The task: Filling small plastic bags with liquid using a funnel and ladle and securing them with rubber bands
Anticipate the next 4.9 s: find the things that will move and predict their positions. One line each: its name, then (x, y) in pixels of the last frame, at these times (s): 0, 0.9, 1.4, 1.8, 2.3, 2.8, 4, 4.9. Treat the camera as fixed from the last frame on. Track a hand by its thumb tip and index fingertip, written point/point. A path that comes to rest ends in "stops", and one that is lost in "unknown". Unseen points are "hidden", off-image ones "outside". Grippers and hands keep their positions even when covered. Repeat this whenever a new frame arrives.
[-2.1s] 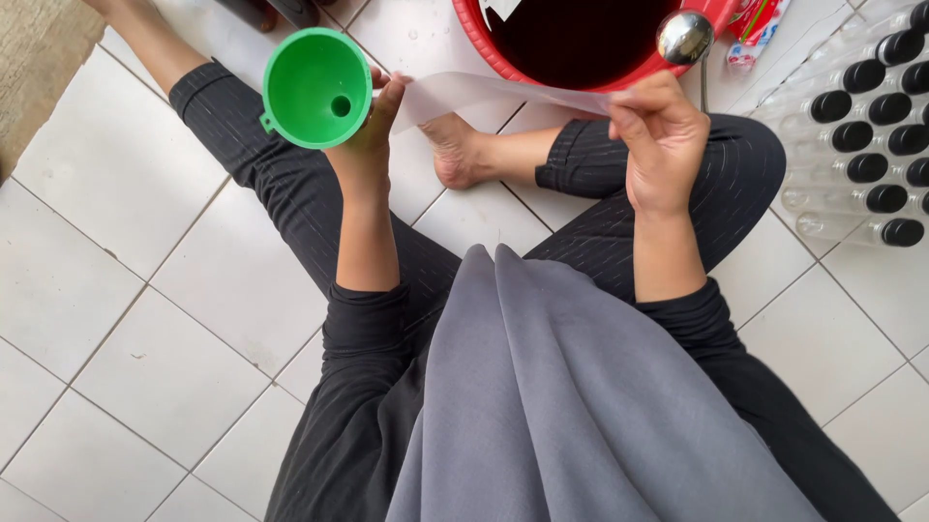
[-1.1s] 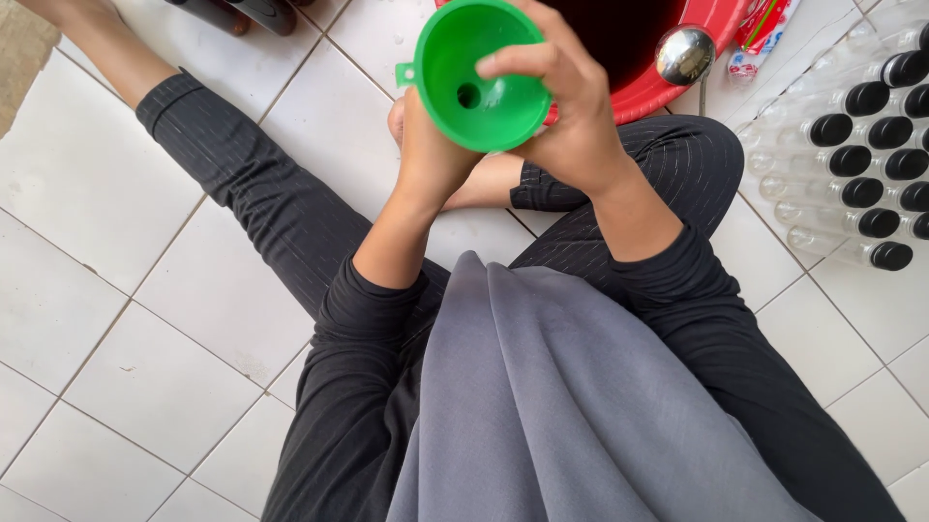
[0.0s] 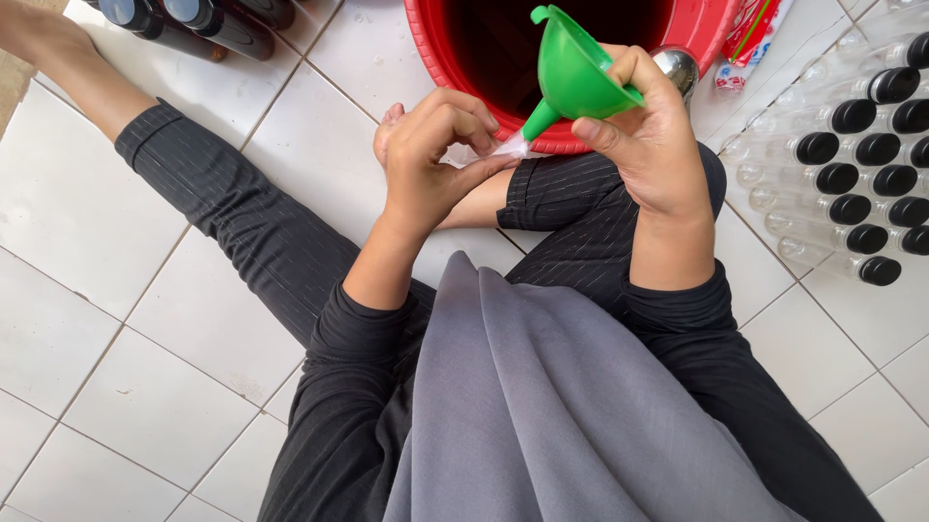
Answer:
green plastic funnel: (578, 75) (587, 83) (585, 84) (560, 113) (556, 123) (493, 61) outside outside
narrow clear plastic bag: (496, 149) (507, 154) (507, 153) (521, 173) (534, 193) (480, 147) (494, 95) (498, 98)
steel ladle: (675, 71) (675, 71) (675, 71) (675, 71) (675, 71) (675, 71) outside outside
left hand: (517, 150)/(481, 149) (523, 150)/(487, 154) (523, 159)/(490, 153) (530, 152)/(512, 148) (532, 157)/(527, 160) (481, 105)/(491, 83) (473, 41)/(482, 16) (485, 42)/(493, 36)
right hand: (574, 122)/(611, 102) (579, 137)/(625, 113) (566, 138)/(621, 118) (543, 168)/(591, 147) (551, 174)/(597, 152) (698, 128)/(703, 98) (640, 44)/(646, 26) (708, 9)/(695, 13)

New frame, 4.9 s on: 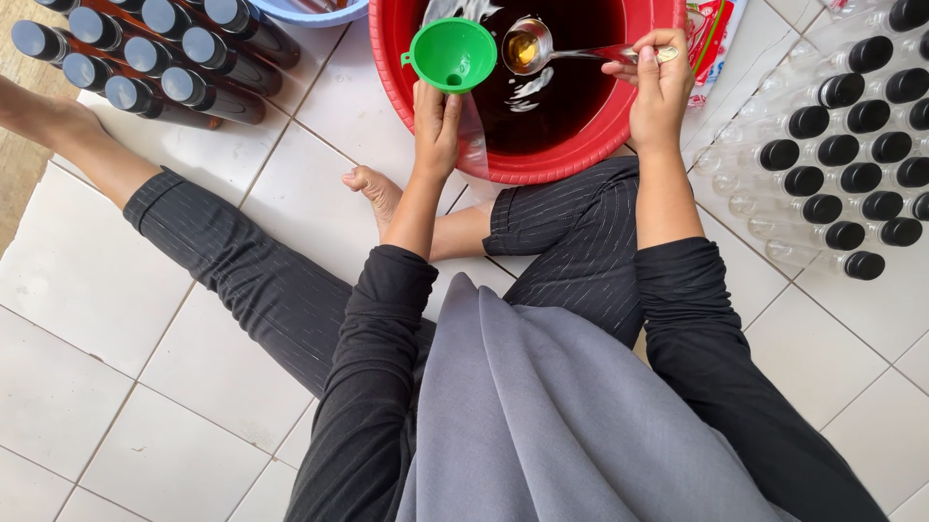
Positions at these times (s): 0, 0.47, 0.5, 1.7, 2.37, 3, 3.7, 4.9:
green plastic funnel: (453, 55) (458, 59) (460, 59) (463, 62) (475, 32) (477, 10) (496, 25) (478, 11)
narrow clear plastic bag: (472, 141) (471, 139) (472, 139) (469, 117) (470, 89) (471, 82) (486, 84) (468, 76)
steel ladle: (528, 46) (545, 16) (545, 13) (454, 38) (537, 83) outside (471, 17) (579, 43)
left hand: (454, 93)/(461, 86) (456, 98)/(459, 85) (457, 98)/(460, 85) (458, 96)/(462, 82) (455, 60)/(465, 42) (465, 52)/(466, 28) (480, 59)/(483, 41) (459, 49)/(463, 31)
right hand: (651, 46)/(640, 50) (745, 21)/(733, 21) (754, 18)/(740, 19) (659, 137)/(641, 133) (641, 76)/(626, 79) outside/(912, 4) (829, 91)/(816, 75) (682, 53)/(665, 58)

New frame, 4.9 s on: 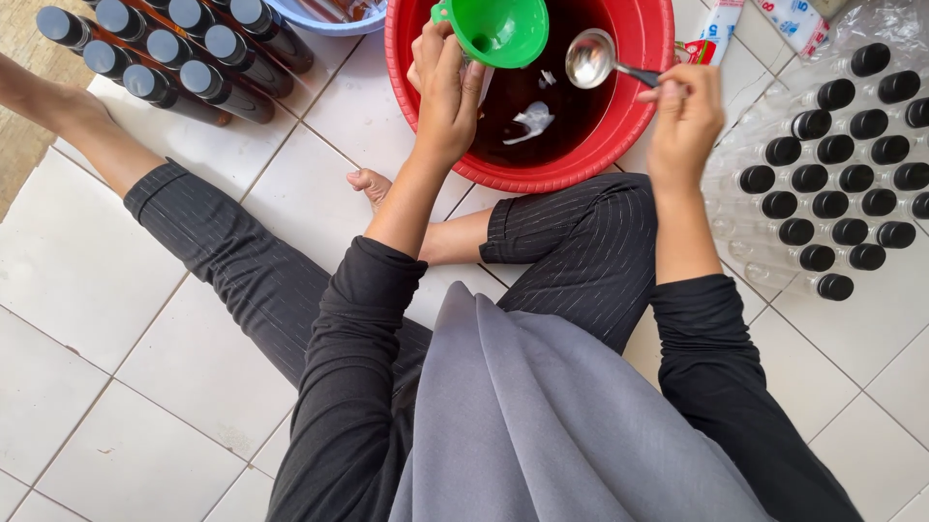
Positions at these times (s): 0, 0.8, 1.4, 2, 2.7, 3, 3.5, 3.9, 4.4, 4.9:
green plastic funnel: (498, 28) (492, 30) (503, 39) (495, 33) (479, 21) (472, 22) (473, 22) (489, 26) (508, 42) (503, 28)
steel ladle: (591, 59) (601, 14) (515, 18) (499, 16) (585, 16) (559, 87) (557, 74) outside (512, 7) (767, 39)
right hand: (680, 77)/(664, 82) (856, 42)/(847, 46) (802, 104)/(796, 93) (736, 172)/(719, 167) (724, 78)/(709, 71) (642, 97)/(628, 99) (742, 75)/(735, 76) outside/(889, 30) (845, 101)/(835, 81) (879, 128)/(878, 107)

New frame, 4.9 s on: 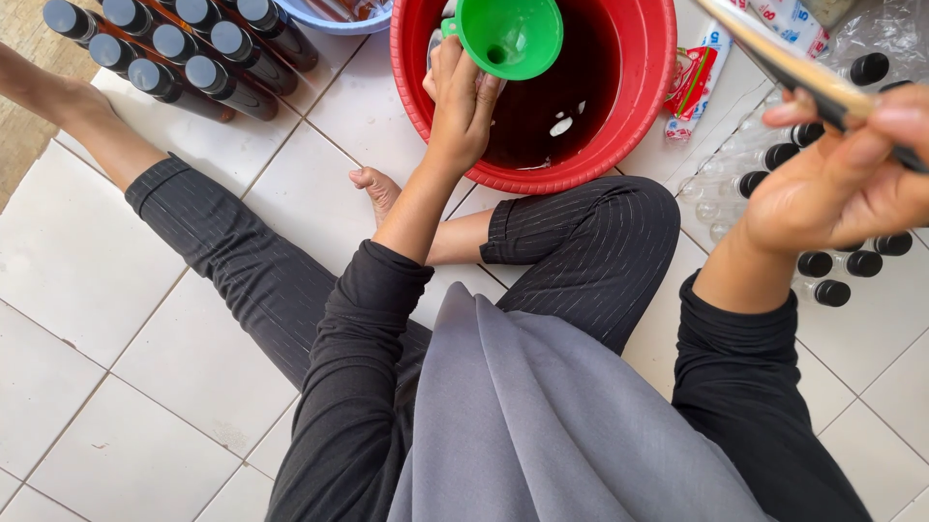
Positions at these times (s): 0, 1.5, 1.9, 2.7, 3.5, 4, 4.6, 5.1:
green plastic funnel: (509, 35) (506, 36) (516, 52) (513, 50) (482, 28) (483, 27) (520, 34) (601, 12)
narrow clear plastic bag: hidden hidden hidden hidden (484, 103) (484, 109) (494, 117) (533, 76)
steel ladle: (769, 51) (627, 13) (535, 20) (527, 19) (631, 32) (508, 172) (548, 160) (548, 160)
left hand: (493, 71)/(498, 54) (493, 74)/(499, 56) (502, 79)/(506, 64) (499, 76)/(505, 66) (475, 69)/(484, 57) (477, 67)/(488, 76) (500, 85)/(516, 93) (520, 74)/(545, 70)
right hand: (878, 139)/(876, 118) outside/(900, 70) (874, 97)/(855, 83) (829, 138)/(817, 128) (852, 146)/(843, 122) (478, 318)/(493, 321) (551, 143)/(561, 116) (644, 39)/(644, 38)

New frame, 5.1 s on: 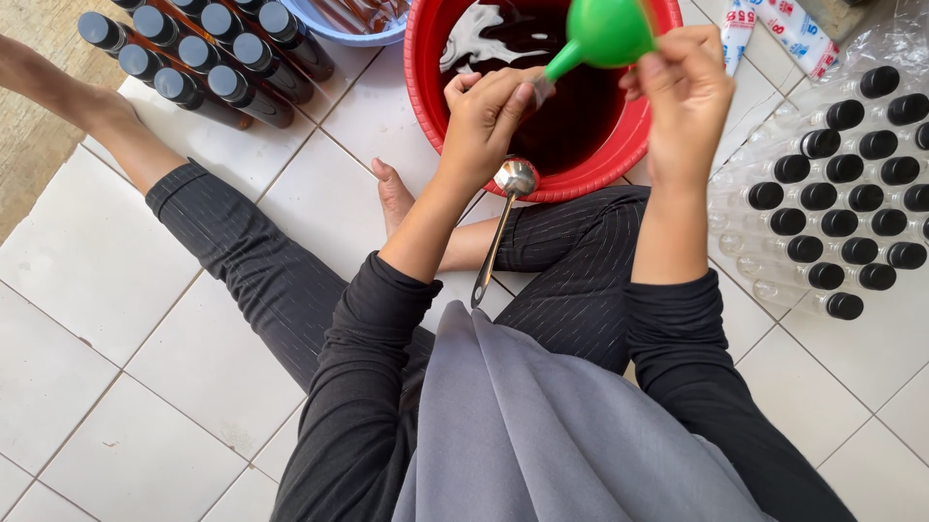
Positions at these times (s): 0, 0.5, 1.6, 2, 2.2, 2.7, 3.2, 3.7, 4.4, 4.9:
green plastic funnel: (605, 29) (564, 27) outside outside stops
narrow clear plastic bag: (539, 90) (517, 89) (660, 142) (701, 186) (666, 191) (593, 182) (610, 161) (606, 155) (590, 164) (590, 163)
red printed packet: (698, 97) (698, 97) (698, 97) (698, 97) (698, 97) (692, 83) (686, 93) (682, 107) (678, 103) (673, 99)
left hand: (526, 88)/(551, 84) (501, 90)/(525, 73) (674, 158)/(685, 122) (703, 180)/(697, 184) (669, 192)/(665, 189) (589, 185)/(585, 180) (606, 157)/(605, 155) (598, 155)/(596, 154) (587, 161)/(583, 153) (584, 163)/(580, 153)
right hand: (647, 55)/(648, 54) (577, 49)/(572, 49) (670, 150)/(670, 146) (786, 135)/(759, 142) (718, 104)/(723, 96) (691, 111)/(704, 108) (688, 121)/(691, 121) (676, 133)/(680, 134) (677, 123)/(682, 122) (648, 138)/(646, 131)

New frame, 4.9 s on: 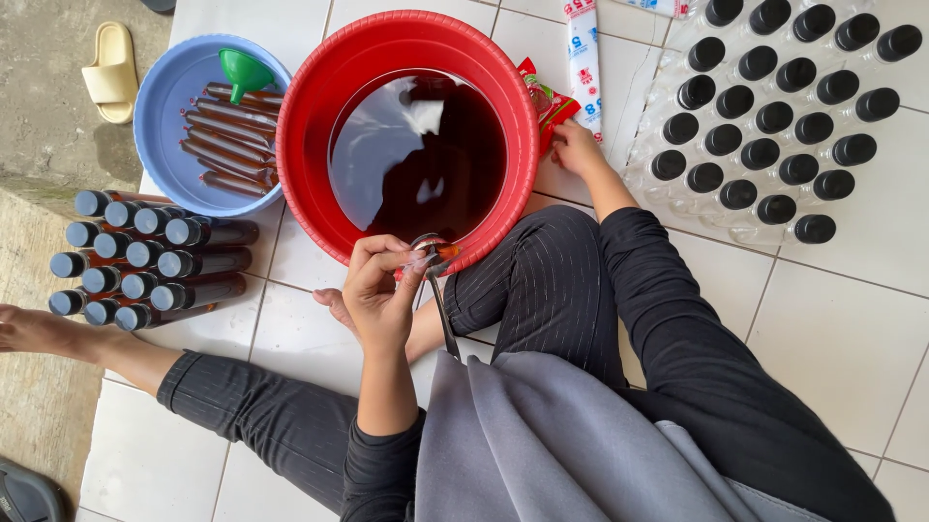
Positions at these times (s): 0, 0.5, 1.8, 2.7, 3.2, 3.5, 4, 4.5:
narrow clear plastic bag: (431, 255) (426, 259) (317, 344) (254, 315) (272, 314) (316, 346) (322, 345) (327, 347)
red rubber band: hidden hidden hidden hidden (289, 267) (309, 301) (322, 310) (318, 311)
red printed packet: (547, 106) (550, 98) (525, 148) stops
left hand: (425, 258)/(419, 251) (424, 262)/(417, 254) (313, 325)/(304, 333) (276, 310)/(254, 278) (264, 317)/(303, 295) (311, 341)/(338, 327) (322, 349)/(355, 344) (336, 350)/(334, 357)
right hand: (551, 145)/(545, 139) (562, 115)/(558, 105) (313, 326)/(319, 317) (245, 317)/(263, 310) (291, 268)/(282, 269) (314, 298)/(279, 258) (329, 303)/(318, 276) (341, 278)/(335, 276)

